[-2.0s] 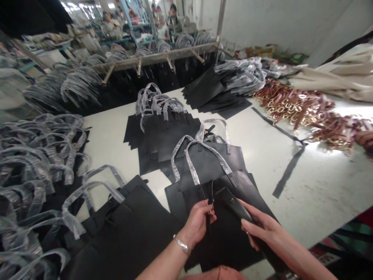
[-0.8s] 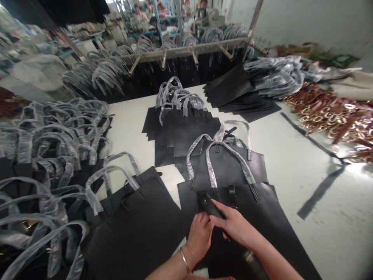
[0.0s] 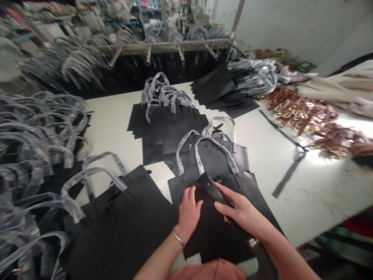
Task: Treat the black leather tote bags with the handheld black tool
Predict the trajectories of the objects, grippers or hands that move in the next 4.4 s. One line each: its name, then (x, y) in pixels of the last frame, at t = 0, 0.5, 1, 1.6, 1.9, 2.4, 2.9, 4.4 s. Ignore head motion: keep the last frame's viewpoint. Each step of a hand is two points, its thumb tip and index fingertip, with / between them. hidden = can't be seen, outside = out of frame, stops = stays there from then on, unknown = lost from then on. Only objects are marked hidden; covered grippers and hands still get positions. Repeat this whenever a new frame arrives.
handheld black tool with hose: (218, 196) outside outside outside (326, 268) (327, 275) (326, 265) outside
black leather tote bag: (224, 222) (219, 216) (220, 216) (221, 216) (220, 213) (216, 211) (214, 210) hidden
left hand: (197, 200)/(196, 189) (199, 189)/(194, 184) stops
right hand: (215, 202)/(211, 182) outside/(327, 263) (319, 266)/(308, 255) (329, 273)/(322, 260) (318, 248)/(313, 241) (316, 259)/(307, 245) (317, 252)/(301, 234) (352, 273)/(348, 257)

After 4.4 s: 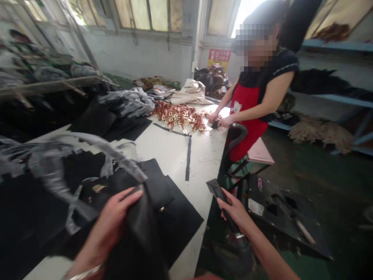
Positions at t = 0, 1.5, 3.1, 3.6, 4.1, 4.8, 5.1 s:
handheld black tool with hose: (223, 202) (177, 211) (158, 209) (174, 209) (189, 209) (191, 198) (221, 206)
black leather tote bag: hidden (166, 237) hidden hidden (178, 224) (168, 247) (174, 245)
right hand: (217, 198)/(219, 188) (170, 213)/(171, 200) (153, 226)/(154, 202) unknown

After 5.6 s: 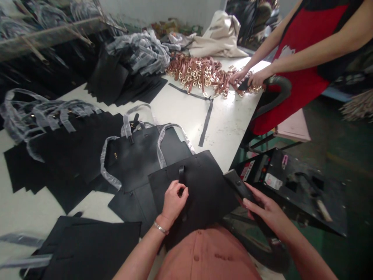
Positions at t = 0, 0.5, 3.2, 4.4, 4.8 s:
handheld black tool with hose: (246, 194) hidden (120, 220) hidden (199, 175)
black leather tote bag: (189, 196) (193, 196) outside outside outside
black leather tote bag: (146, 156) (146, 156) (146, 156) (147, 159) (166, 194)
left hand: (184, 187)/(186, 188) (168, 174)/(163, 169) (84, 227)/(89, 218) (128, 174)/(124, 175) (143, 221)/(140, 219)

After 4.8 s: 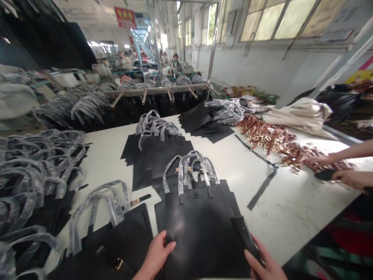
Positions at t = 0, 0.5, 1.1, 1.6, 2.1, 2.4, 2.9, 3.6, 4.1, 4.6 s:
handheld black tool with hose: (248, 243) (229, 245) (223, 234) (229, 231) (227, 227) (214, 242) (196, 238) (186, 241) (177, 242) (180, 231)
black leather tote bag: (201, 233) (202, 263) (202, 262) (202, 262) (202, 262) (202, 262) (192, 268) (193, 260) (190, 263) (186, 258)
left hand: (175, 243)/(172, 238) (198, 255)/(203, 239) (202, 254)/(205, 238) (201, 253)/(204, 237) (200, 253)/(203, 236) (197, 255)/(201, 248) (176, 226)/(176, 219) (171, 211)/(172, 215) (172, 207)/(174, 211) (166, 214)/(167, 210)
right hand: (245, 247)/(247, 235) (226, 246)/(223, 235) (214, 226)/(216, 221) (222, 215)/(226, 223) (222, 215)/(226, 223) (208, 240)/(215, 233) (187, 237)/(195, 226) (177, 243)/(189, 228) (168, 239)/(179, 226) (169, 233)/(183, 220)

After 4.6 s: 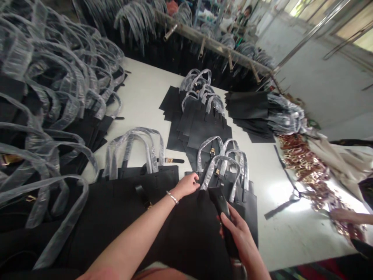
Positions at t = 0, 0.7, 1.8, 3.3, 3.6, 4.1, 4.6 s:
handheld black tool with hose: (224, 213) (205, 209) (208, 207) (243, 224) (241, 236) (243, 242) (248, 252)
black leather tote bag: (207, 229) (203, 232) (205, 235) (221, 226) (222, 244) (220, 249) (222, 253)
left hand: (197, 187)/(198, 183) (196, 198)/(195, 193) (196, 196)/(196, 193) (218, 203)/(213, 194) (218, 204)/(213, 212) (218, 213)/(218, 223) (229, 228)/(222, 223)
right hand: (220, 213)/(220, 202) (204, 206)/(205, 195) (207, 205)/(208, 193) (246, 239)/(242, 220) (242, 245)/(236, 223) (245, 246)/(234, 225) (251, 262)/(241, 237)

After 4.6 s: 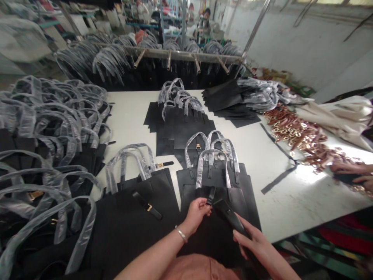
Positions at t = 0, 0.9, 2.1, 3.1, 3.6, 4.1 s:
handheld black tool with hose: (234, 222) (212, 205) (260, 216) (217, 194) (214, 190) (203, 191)
black leather tote bag: (214, 229) (211, 226) (183, 224) (198, 211) stops
left hand: (215, 207)/(211, 205) (187, 194)/(186, 187) (211, 176)/(214, 166) (204, 208)/(208, 200) (204, 209)/(208, 201) (205, 213)/(208, 205)
right hand: (233, 228)/(230, 213) (209, 211)/(210, 197) (254, 214)/(258, 205) (214, 194)/(213, 186) (210, 191)/(213, 182) (199, 193)/(199, 186)

